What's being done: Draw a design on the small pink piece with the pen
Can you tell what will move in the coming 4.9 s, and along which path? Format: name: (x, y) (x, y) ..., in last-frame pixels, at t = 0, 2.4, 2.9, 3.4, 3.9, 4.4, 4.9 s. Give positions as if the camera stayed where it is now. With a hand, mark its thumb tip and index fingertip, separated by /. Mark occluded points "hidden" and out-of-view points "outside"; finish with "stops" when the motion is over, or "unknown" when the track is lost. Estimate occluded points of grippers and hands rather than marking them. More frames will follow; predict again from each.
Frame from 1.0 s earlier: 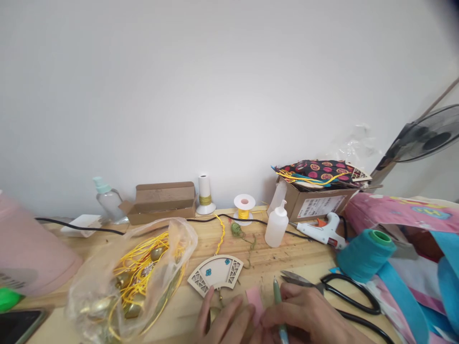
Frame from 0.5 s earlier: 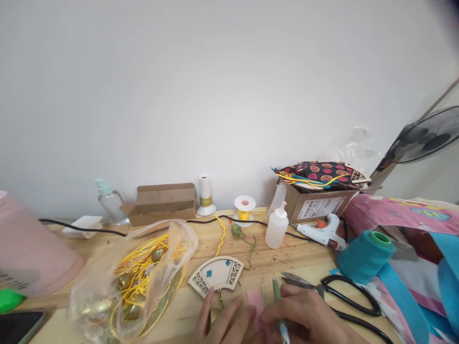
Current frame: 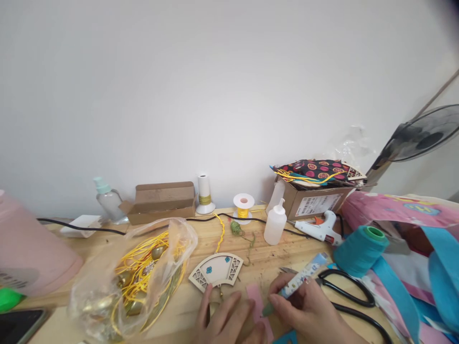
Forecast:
right hand: (268, 295)/(271, 301) (272, 299)/(274, 307) (274, 301)/(276, 309) (273, 300)/(276, 308) (274, 301)/(278, 308) (274, 303)/(275, 312) (272, 306)/(271, 310)

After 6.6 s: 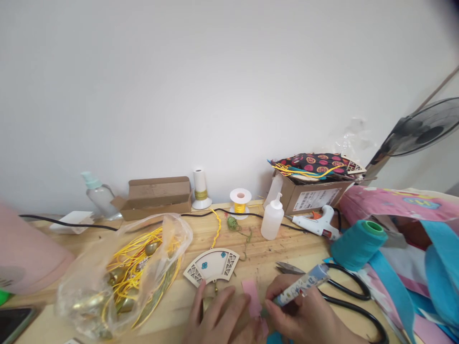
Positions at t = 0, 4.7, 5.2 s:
blue and white patterned pen: (298, 289) (295, 280) (294, 279)

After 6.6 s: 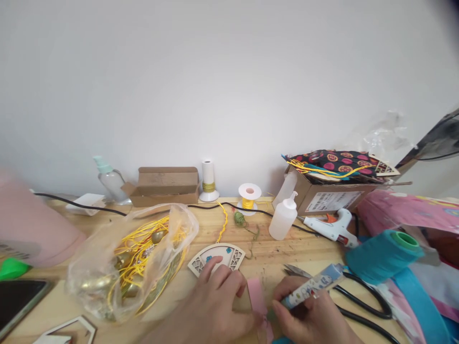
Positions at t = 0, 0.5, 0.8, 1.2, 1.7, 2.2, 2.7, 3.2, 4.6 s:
blue and white patterned pen: (308, 290) (311, 301) (313, 306) (317, 317) (318, 317) (316, 310) (313, 300) stops
left hand: (259, 314)/(249, 316) (262, 312)/(241, 305) (258, 313)/(243, 305) (254, 314)/(250, 308) (253, 311)/(246, 307) (256, 315)/(260, 320) (255, 315)/(263, 319) (256, 313)/(262, 319) (256, 314)/(256, 319)
right hand: (274, 296)/(273, 310) (268, 309)/(272, 323) (267, 311)/(274, 327) (267, 315)/(272, 332) (268, 313)/(272, 334) (268, 311)/(276, 328) (273, 306)/(277, 326) (271, 306)/(274, 323) (268, 309)/(273, 326)

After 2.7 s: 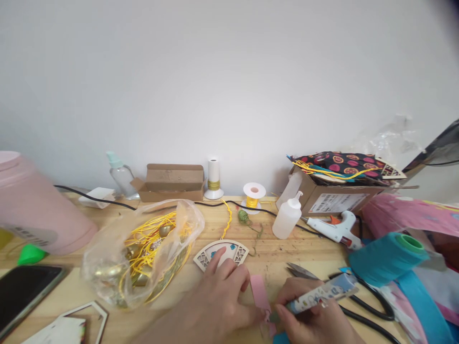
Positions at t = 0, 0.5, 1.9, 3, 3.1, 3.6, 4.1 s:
blue and white patterned pen: (316, 297) (315, 297) (315, 299) (316, 299) (316, 299) (315, 294) (315, 285)
left hand: (258, 309)/(265, 314) (259, 307)/(265, 313) (259, 309)/(259, 313) (259, 312)/(261, 308) (260, 314)/(260, 307) (259, 313)/(263, 313) (262, 311)/(256, 309)
right hand: (276, 301)/(280, 320) (274, 301)/(277, 317) (271, 303)/(276, 319) (275, 302)/(279, 319) (275, 302)/(278, 318) (276, 300)/(282, 316) (280, 294)/(284, 307)

